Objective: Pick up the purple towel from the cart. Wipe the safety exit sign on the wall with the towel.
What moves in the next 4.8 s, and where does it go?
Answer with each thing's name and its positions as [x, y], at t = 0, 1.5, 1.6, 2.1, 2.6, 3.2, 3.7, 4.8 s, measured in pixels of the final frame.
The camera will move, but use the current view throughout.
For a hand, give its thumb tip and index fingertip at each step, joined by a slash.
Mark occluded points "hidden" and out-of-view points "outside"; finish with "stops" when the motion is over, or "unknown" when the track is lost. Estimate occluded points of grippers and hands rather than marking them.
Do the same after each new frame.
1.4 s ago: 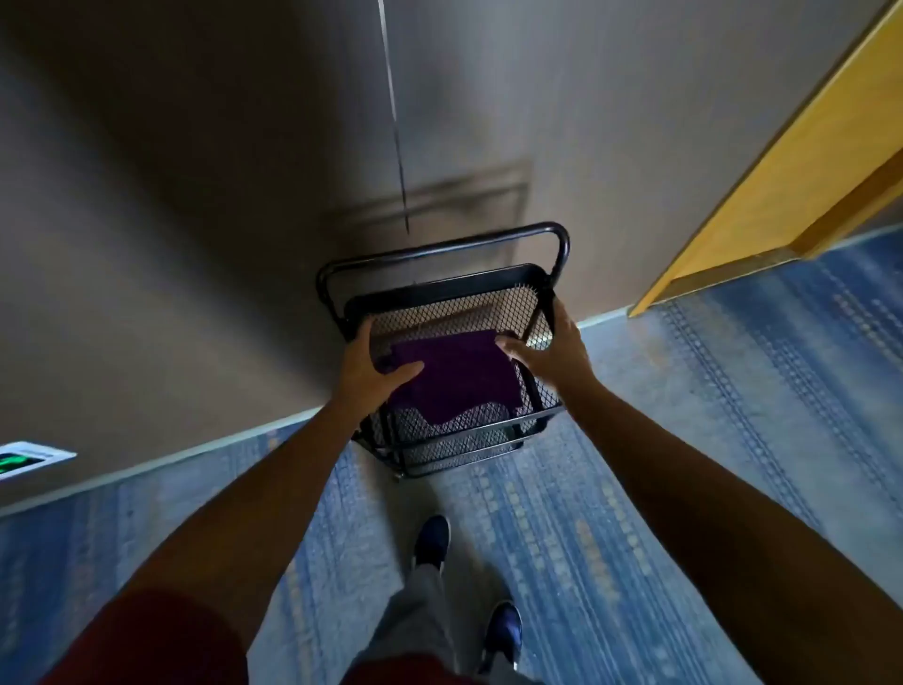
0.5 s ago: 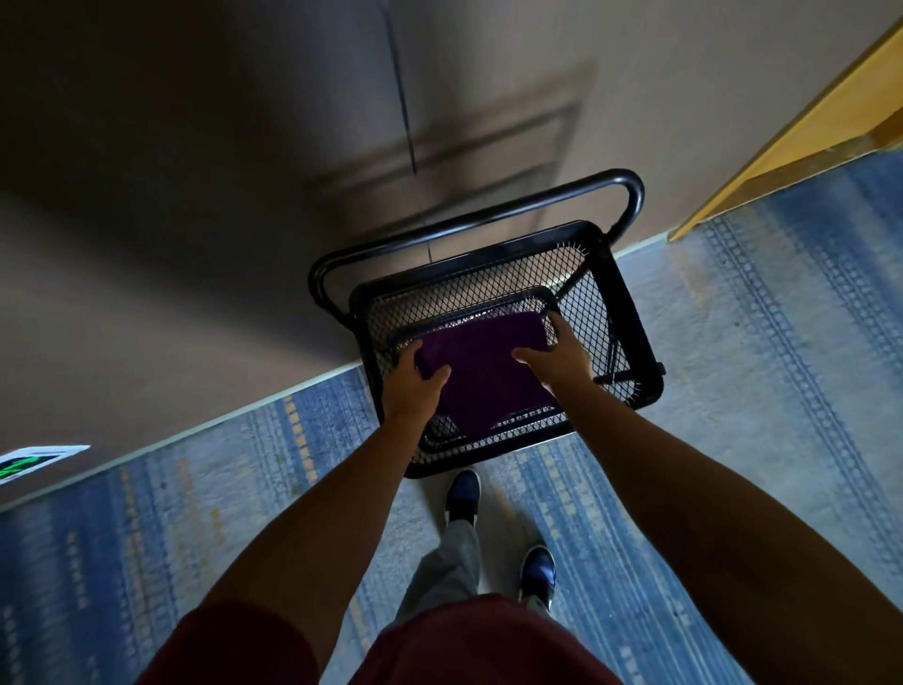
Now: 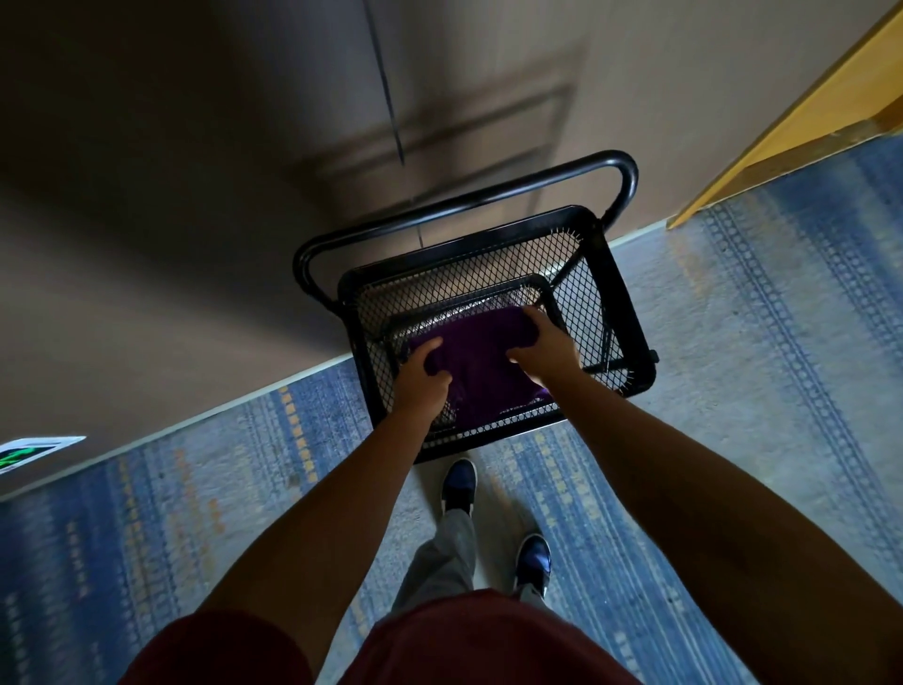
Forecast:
purple towel: [481, 364] outside outside outside outside outside outside outside
left hand: [443, 375]/[441, 339] outside outside outside outside outside outside outside
right hand: [508, 355]/[521, 307] outside/[571, 594] outside/[347, 612] unknown

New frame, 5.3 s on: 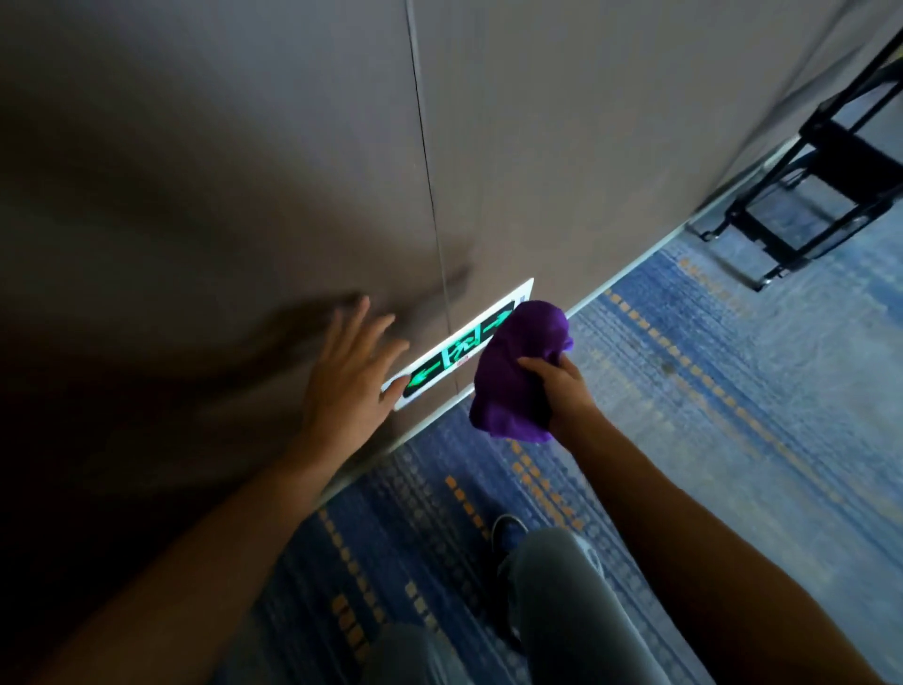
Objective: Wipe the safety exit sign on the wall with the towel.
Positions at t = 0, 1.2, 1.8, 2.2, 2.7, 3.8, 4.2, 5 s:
purple towel: [516, 370] [493, 333] [499, 305] [479, 320] [424, 362] [408, 375] [399, 375] [399, 394]
left hand: [398, 373]/[395, 344] [397, 344]/[394, 325] [398, 343]/[383, 338] [400, 340]/[394, 333] [397, 342]/[390, 334] stops
right hand: [515, 362]/[526, 354] [497, 335]/[512, 322] [495, 312]/[491, 302] [466, 329]/[465, 322] [415, 372]/[424, 349] [404, 386]/[411, 357] [400, 382]/[403, 364] [397, 403]/[399, 386]

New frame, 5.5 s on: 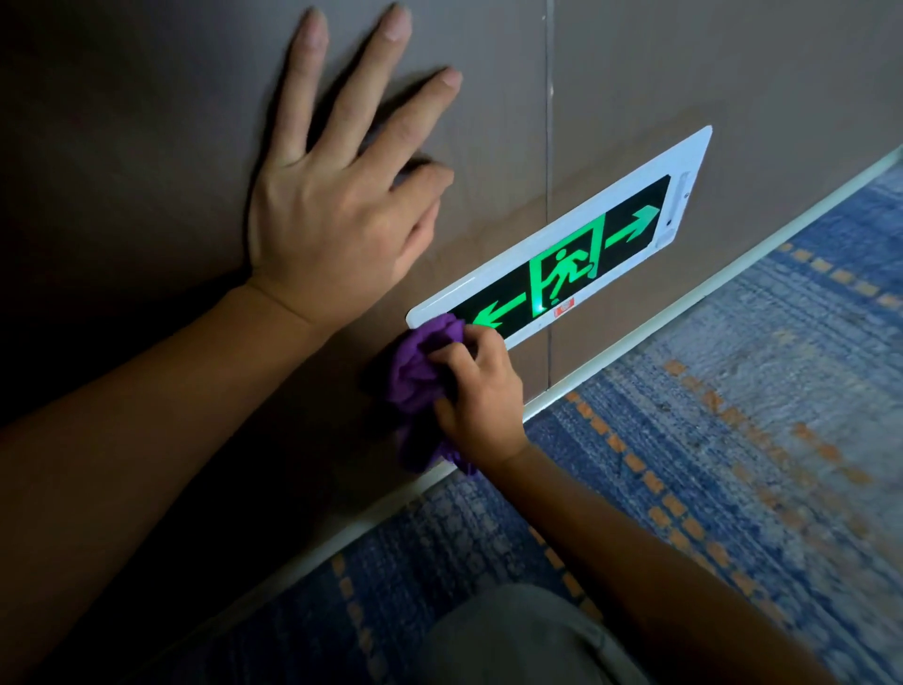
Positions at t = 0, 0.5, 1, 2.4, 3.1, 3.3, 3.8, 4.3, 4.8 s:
purple towel: [426, 384] [512, 374] [531, 357] [501, 379] [550, 357] [573, 338] [639, 266] [679, 179] [660, 238]
left hand: [423, 171]/[408, 174] [434, 223]/[431, 214] [439, 224]/[437, 215] [544, 158]/[532, 156] [535, 170]/[531, 149] [540, 171]/[529, 157] [533, 170]/[542, 138] stops
right hand: [437, 388]/[437, 353] [525, 374]/[525, 345] [539, 361]/[544, 329] [527, 375]/[521, 338] [588, 323]/[590, 310] [615, 310]/[614, 303] [685, 237]/[691, 236] [722, 145]/[725, 144] [704, 208]/[705, 205]

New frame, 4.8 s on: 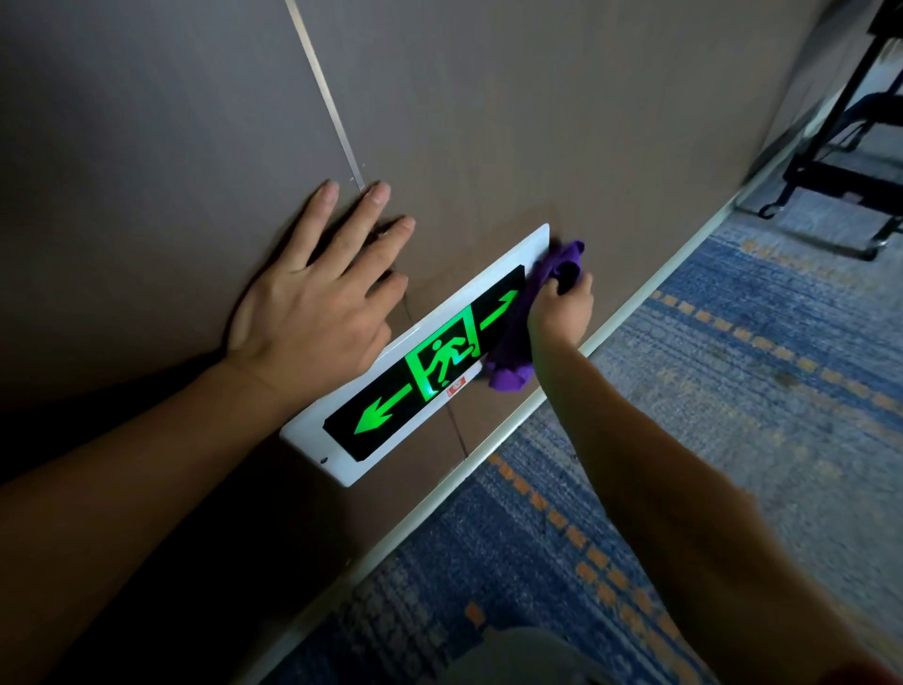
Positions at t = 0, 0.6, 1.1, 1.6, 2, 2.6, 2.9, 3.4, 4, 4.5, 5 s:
purple towel: [531, 314] [526, 325] [527, 300] [434, 385] [527, 294] [352, 476] [351, 443] [485, 321] [467, 369] [415, 478] [511, 269]
left hand: [381, 291]/[384, 264] [380, 293]/[379, 267] [383, 295]/[383, 266] [372, 287]/[379, 262] [376, 294]/[389, 260] [376, 282]/[386, 261] [374, 285]/[386, 260] [385, 296]/[386, 258] [388, 297]/[385, 257] [376, 294]/[380, 280] [466, 228]/[458, 225]
right hand: [559, 287]/[562, 282] [547, 306]/[556, 296] [514, 308]/[525, 282] [414, 405]/[444, 347] [515, 292]/[542, 263] [315, 500]/[345, 438] [321, 454]/[341, 398] [485, 314]/[517, 280] [482, 353]/[511, 344] [447, 447]/[437, 427] [581, 177]/[504, 191]

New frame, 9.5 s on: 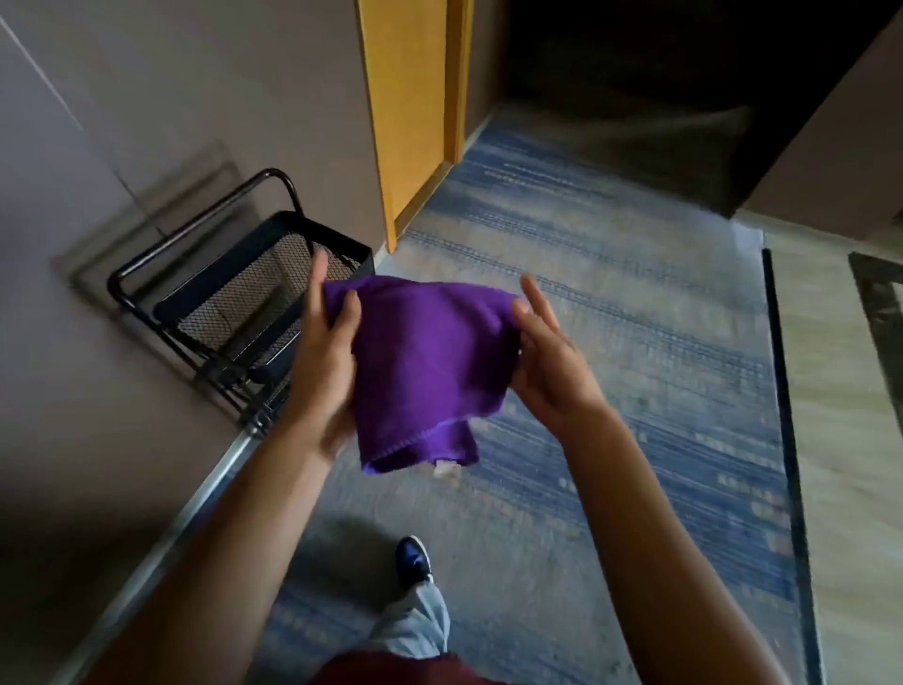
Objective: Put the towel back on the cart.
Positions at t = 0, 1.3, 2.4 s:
purple towel: [423, 367] [275, 264] [278, 291]
left hand: [357, 292]/[325, 248] [252, 278]/[229, 259] [256, 315]/[219, 315]
right hand: [505, 304]/[513, 278] [297, 257]/[278, 217] [304, 280]/[287, 250]

